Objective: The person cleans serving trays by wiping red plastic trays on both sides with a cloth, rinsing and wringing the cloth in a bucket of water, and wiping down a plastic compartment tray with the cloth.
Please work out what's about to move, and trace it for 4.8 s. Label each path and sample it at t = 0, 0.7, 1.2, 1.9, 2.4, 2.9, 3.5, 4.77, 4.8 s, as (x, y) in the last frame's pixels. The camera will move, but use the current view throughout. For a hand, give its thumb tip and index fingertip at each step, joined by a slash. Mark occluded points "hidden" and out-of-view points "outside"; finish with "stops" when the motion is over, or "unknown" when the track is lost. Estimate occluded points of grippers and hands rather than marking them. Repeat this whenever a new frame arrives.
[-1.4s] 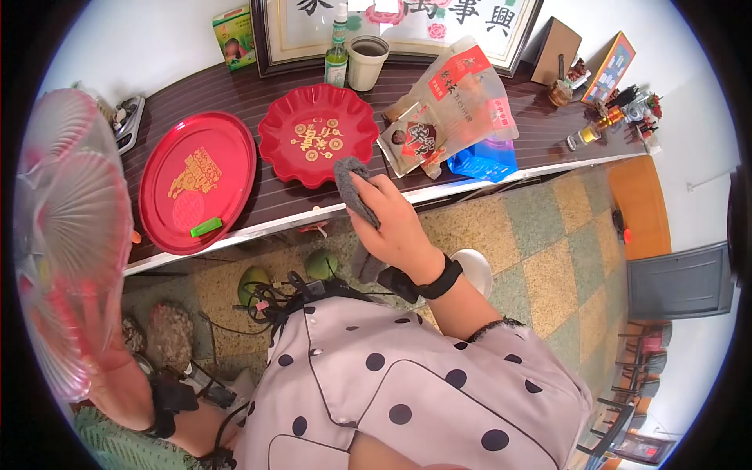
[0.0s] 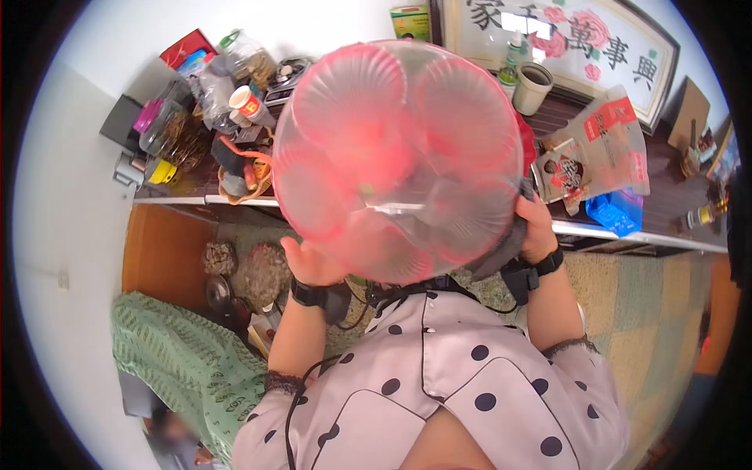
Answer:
clear plastic compartment tray: (397, 162) (370, 191) (399, 177) (398, 182) (392, 194) (377, 208) (378, 200) (371, 216) (371, 215)
gray cleaning cloth: (505, 244) (488, 193) (365, 223) (377, 243) (364, 268) (389, 247) (380, 255) (485, 187) (486, 187)
left hand: (279, 242)/(339, 195) (347, 246)/(343, 203) (391, 259)/(388, 223) (394, 264)/(376, 205) (398, 278)/(375, 205) (379, 277)/(347, 197) (379, 267)/(338, 196) (286, 269)/(307, 204) (293, 270)/(310, 204)
right hand: (518, 199)/(494, 178) (478, 191)/(484, 169) (379, 258)/(358, 229) (381, 276)/(367, 247) (377, 289)/(362, 260) (387, 280)/(381, 250) (385, 286)/(374, 259) (478, 187)/(472, 176) (478, 187)/(472, 176)

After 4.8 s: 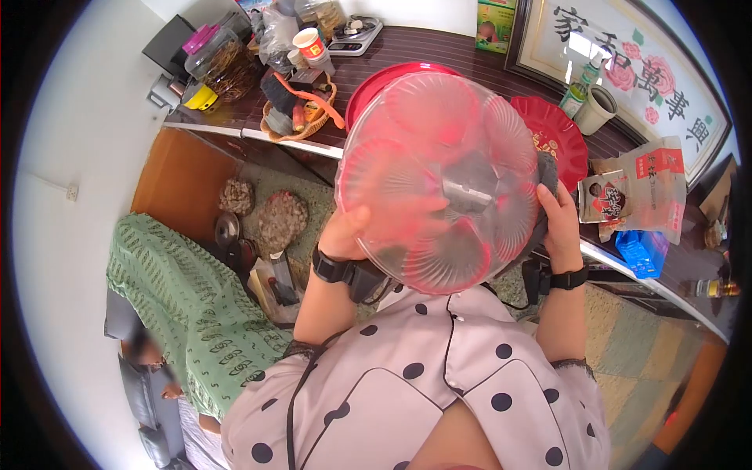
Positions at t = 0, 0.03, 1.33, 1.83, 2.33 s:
clear plastic compartment tray: (437, 182) (437, 181) (453, 158) (438, 163) (440, 163)
gray cleaning cloth: (545, 188) (546, 188) (434, 217) (479, 205) (457, 210)
left hand: (343, 213)/(375, 152) (352, 215)/(379, 152) (447, 248)/(454, 205) (435, 249)/(433, 192) (436, 263)/(434, 200)
right hand: (540, 185)/(534, 174) (539, 185)/(535, 173) (439, 251)/(432, 216) (470, 222)/(476, 194) (445, 239)/(452, 202)

